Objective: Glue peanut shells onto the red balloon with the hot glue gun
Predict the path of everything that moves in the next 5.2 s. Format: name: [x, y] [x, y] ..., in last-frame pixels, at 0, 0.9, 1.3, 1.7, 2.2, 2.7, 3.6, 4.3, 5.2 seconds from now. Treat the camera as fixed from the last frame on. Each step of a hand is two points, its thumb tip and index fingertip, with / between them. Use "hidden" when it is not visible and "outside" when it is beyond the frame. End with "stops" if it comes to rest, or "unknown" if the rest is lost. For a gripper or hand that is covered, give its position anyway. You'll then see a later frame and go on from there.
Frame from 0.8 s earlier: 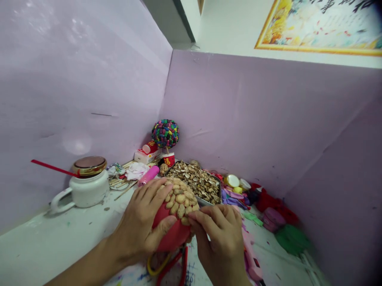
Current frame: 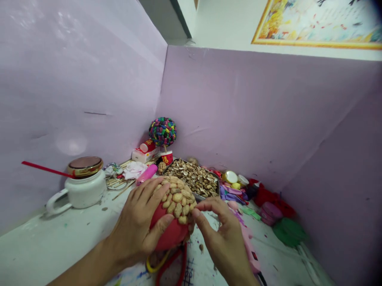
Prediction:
red balloon partly covered with peanut shells: [171, 213] [172, 215] [172, 213] [173, 214] [163, 207] [159, 205] [153, 192] [151, 188] [147, 187]
left hand: [167, 216]/[171, 187] [169, 215]/[173, 186] [168, 214]/[174, 186] [169, 215]/[174, 187] [155, 197]/[158, 176] [152, 190]/[154, 174] [142, 179]/[143, 167] [141, 179]/[138, 165] [134, 177]/[134, 164]
right hand: [196, 210]/[195, 215] [188, 212]/[190, 220] [191, 211]/[189, 220] [188, 213]/[190, 221] [194, 204]/[193, 205] [175, 217]/[184, 192] [205, 201]/[204, 191] [205, 254]/[204, 250] [179, 177]/[177, 166]

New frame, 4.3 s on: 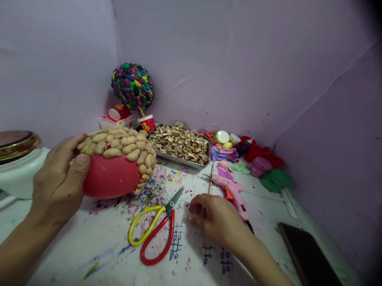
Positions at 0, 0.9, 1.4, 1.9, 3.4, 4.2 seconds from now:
red balloon partly covered with peanut shells: [116, 164] [114, 164] [118, 164] [116, 165] [146, 167] [146, 167]
left hand: [87, 154]/[85, 135] [79, 153]/[81, 135] [76, 153]/[81, 137] [75, 153]/[81, 136] [187, 180]/[230, 194] unknown
right hand: [193, 217]/[192, 214] [153, 144]/[151, 130] [144, 185]/[142, 205] [330, 75]/[293, 117] unknown

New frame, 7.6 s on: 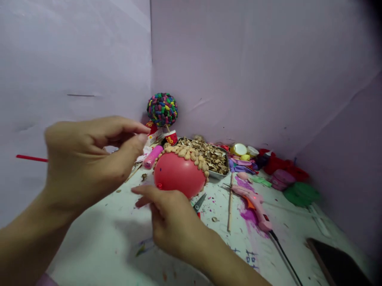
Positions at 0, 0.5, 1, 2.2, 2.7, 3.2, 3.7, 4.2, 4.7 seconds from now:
scissors with red and yellow handles: [199, 206] [199, 206] [199, 206] [199, 206] [199, 206] [199, 206] [199, 206] [206, 221] [220, 227]
small peanut shell piece: [214, 219] [214, 219] hidden [217, 221] [218, 222] [218, 219] [225, 216] [239, 207] [241, 205]
left hand: [140, 139]/[145, 130] [211, 216]/[215, 224] unknown
right hand: [150, 223]/[127, 190] [234, 207]/[228, 205] [224, 217]/[217, 217] [224, 225]/[216, 223] [224, 227]/[215, 227] [221, 223]/[214, 223] [229, 216]/[226, 224] [240, 206]/[238, 213] [243, 205]/[241, 212]

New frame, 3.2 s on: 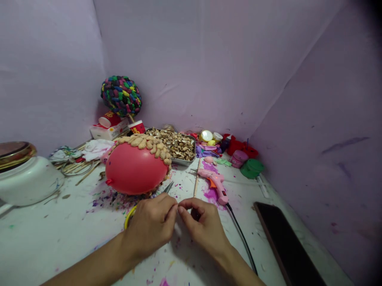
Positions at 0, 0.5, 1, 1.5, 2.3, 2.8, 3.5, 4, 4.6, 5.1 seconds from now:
scissors with red and yellow handles: [154, 199] [154, 199] [161, 211] [169, 214] [177, 219] [175, 218] [168, 215] [159, 205] [161, 194] [161, 194]
small peanut shell piece: [178, 205] [185, 201] [197, 190] [199, 187] [195, 195] [194, 193] [193, 194] [194, 195] [174, 211] [172, 217]
left hand: [174, 207]/[176, 214] [171, 205]/[169, 210] [149, 220]/[160, 204] [169, 224]/[175, 194] [160, 235]/[178, 199] [175, 231]/[189, 211] [172, 229]/[182, 209] [154, 212]/[155, 212] [174, 213]/[174, 220] [165, 217]/[166, 227]
right hand: [180, 208]/[175, 209] [188, 200]/[186, 207] [199, 189]/[197, 195] [201, 187]/[200, 194] [197, 195]/[195, 202] [196, 195]/[194, 202] [194, 192]/[193, 199] [194, 192]/[194, 198] [176, 211]/[175, 217] [177, 218]/[173, 222]

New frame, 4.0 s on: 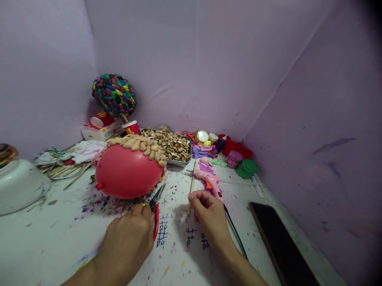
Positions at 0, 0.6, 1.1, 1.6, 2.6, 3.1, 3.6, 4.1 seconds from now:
scissors with red and yellow handles: [153, 209] [155, 198] stops
small peanut shell piece: [189, 197] [169, 215] [166, 221] [169, 217] [165, 212] [167, 215] [167, 214] [169, 218]
left hand: [148, 216]/[149, 216] [169, 217]/[169, 225] [159, 222]/[160, 233] [165, 218]/[164, 230] [163, 210]/[164, 222] [165, 217]/[171, 224] [165, 213]/[166, 223] [167, 217]/[168, 222]
right hand: [190, 194]/[190, 201] [171, 215]/[170, 221] [172, 223]/[168, 227] [175, 219]/[172, 222] [186, 201]/[186, 218] [175, 216]/[171, 222] [168, 216]/[164, 218] [173, 220]/[169, 224]

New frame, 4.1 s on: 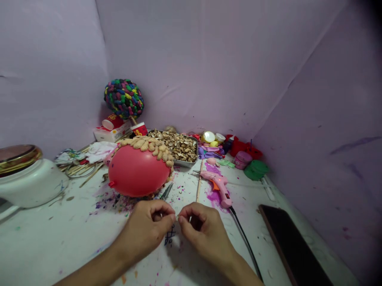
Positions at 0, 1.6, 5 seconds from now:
pink hot glue gun: [218, 184] [222, 173] [213, 219]
small peanut shell piece: [177, 217] [203, 211] [174, 201]
left hand: [175, 215]/[176, 221] [200, 216]/[203, 219] [171, 203]/[175, 206]
right hand: [181, 219]/[177, 223] [219, 189]/[219, 185] [211, 237]/[207, 211]

